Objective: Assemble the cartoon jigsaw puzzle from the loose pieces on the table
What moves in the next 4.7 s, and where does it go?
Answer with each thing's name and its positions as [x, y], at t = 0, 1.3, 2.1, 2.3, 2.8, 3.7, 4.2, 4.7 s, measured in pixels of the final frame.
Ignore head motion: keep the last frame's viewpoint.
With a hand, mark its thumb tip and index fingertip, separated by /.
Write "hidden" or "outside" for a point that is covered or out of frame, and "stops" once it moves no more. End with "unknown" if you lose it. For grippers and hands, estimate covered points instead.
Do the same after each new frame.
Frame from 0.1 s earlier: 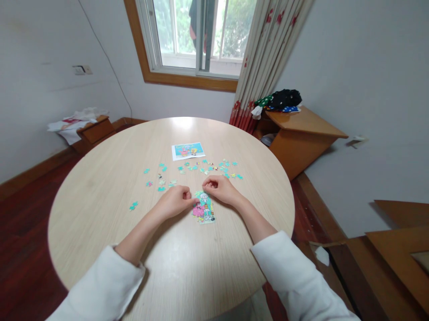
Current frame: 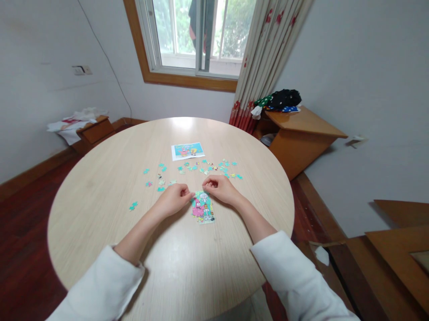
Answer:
left hand: [195, 195]/[186, 200] [188, 184]/[189, 187] [191, 202]/[190, 203] [192, 202]/[189, 204] [197, 202]/[187, 203] [178, 176]/[172, 182] [173, 172]/[168, 179] [170, 170]/[166, 177]
right hand: [204, 188]/[203, 189] [208, 184]/[206, 185] [209, 182]/[207, 183] [209, 182]/[207, 183] [208, 182]/[207, 183] [234, 169]/[229, 165] [233, 169]/[227, 165] [231, 170]/[225, 167]

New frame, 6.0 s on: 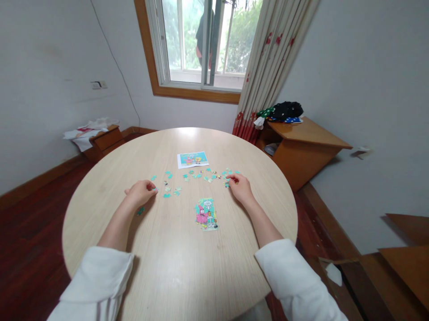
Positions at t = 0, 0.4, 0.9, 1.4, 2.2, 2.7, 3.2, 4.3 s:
left hand: [158, 190]/[155, 191] [158, 190]/[154, 190] [156, 189]/[154, 191] [157, 189]/[154, 190] [156, 189]/[154, 189] [156, 189]/[154, 188] [159, 188]/[156, 188] [158, 184]/[159, 183]
right hand: [231, 181]/[225, 179] [230, 182]/[225, 180] [231, 181]/[225, 179] [240, 177]/[234, 174] [248, 177]/[243, 175] [240, 178]/[235, 177] [239, 178]/[234, 176] [236, 179]/[231, 178]

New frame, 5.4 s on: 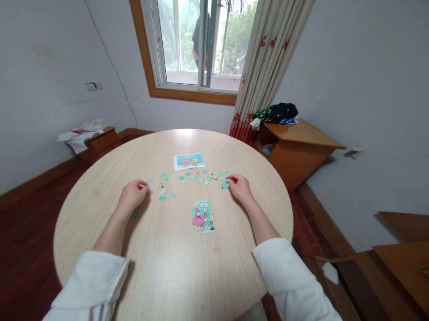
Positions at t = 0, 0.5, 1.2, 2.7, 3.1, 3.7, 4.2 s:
left hand: [147, 187]/[148, 188] [146, 184]/[146, 186] [141, 181]/[142, 182] [139, 180]/[140, 182] [139, 180]/[140, 182] [141, 180]/[142, 182] [156, 180]/[157, 182]
right hand: [230, 180]/[225, 179] [244, 175]/[238, 172] [243, 175]/[238, 173] [197, 174]/[197, 173] [198, 175]/[197, 174] [197, 176]/[199, 175] [200, 179]/[196, 179]

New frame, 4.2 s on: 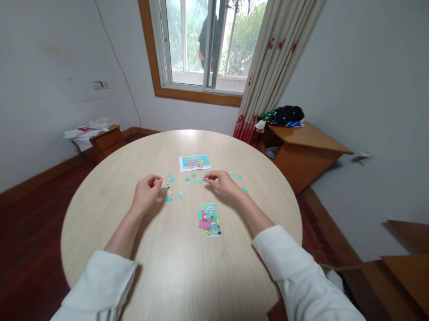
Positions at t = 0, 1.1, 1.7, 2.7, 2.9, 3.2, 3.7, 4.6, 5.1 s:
small multicolored puzzle piece: [204, 179] [201, 212] [201, 211] [201, 229] [201, 231] [201, 233] stops
left hand: [163, 181]/[163, 183] [202, 213]/[198, 211] [203, 215]/[199, 211] [199, 225]/[193, 221] [199, 225]/[193, 220] [198, 223]/[193, 220] [195, 213]/[187, 212] [187, 200]/[180, 202] [195, 210]/[194, 214]
right hand: [206, 181]/[202, 181] [201, 211]/[200, 210] [201, 211]/[201, 211] [200, 231]/[197, 229] [201, 231]/[198, 230] [202, 231]/[200, 231] [204, 233]/[203, 231] [204, 232]/[203, 226] [218, 189]/[221, 190]

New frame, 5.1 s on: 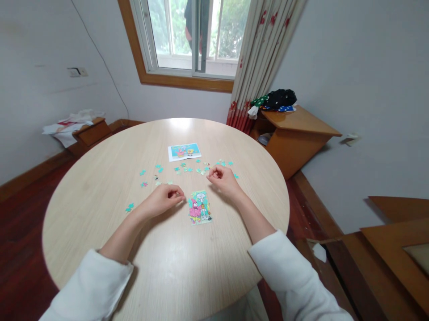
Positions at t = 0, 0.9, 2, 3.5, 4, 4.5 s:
left hand: [185, 199]/[184, 203] [182, 225]/[194, 224] [181, 206]/[190, 197] [180, 204]/[189, 193] stops
right hand: [207, 177]/[210, 178] [208, 179]/[210, 179] [214, 174]/[214, 174] [212, 175]/[208, 174] [208, 177]/[205, 175] [203, 177]/[196, 173]

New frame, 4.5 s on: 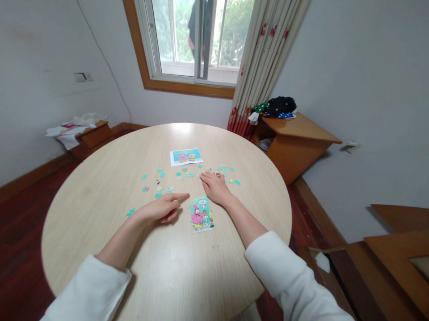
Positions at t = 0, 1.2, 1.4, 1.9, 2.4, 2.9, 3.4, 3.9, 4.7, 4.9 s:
left hand: [182, 206]/[189, 196] [182, 205]/[194, 202] [182, 206]/[193, 202] [180, 207]/[193, 205] [179, 207]/[193, 205] [180, 207]/[192, 203] [170, 192]/[177, 192] [169, 191]/[174, 192] [160, 185]/[164, 186] [156, 184]/[161, 184]
right hand: [204, 182]/[197, 178] [206, 179]/[201, 179] [207, 179]/[201, 179] [208, 179]/[202, 179] [207, 181]/[201, 181] [219, 174]/[213, 170] [239, 173]/[233, 173] [238, 182]/[234, 181] [226, 175]/[219, 170] [226, 174]/[220, 171]

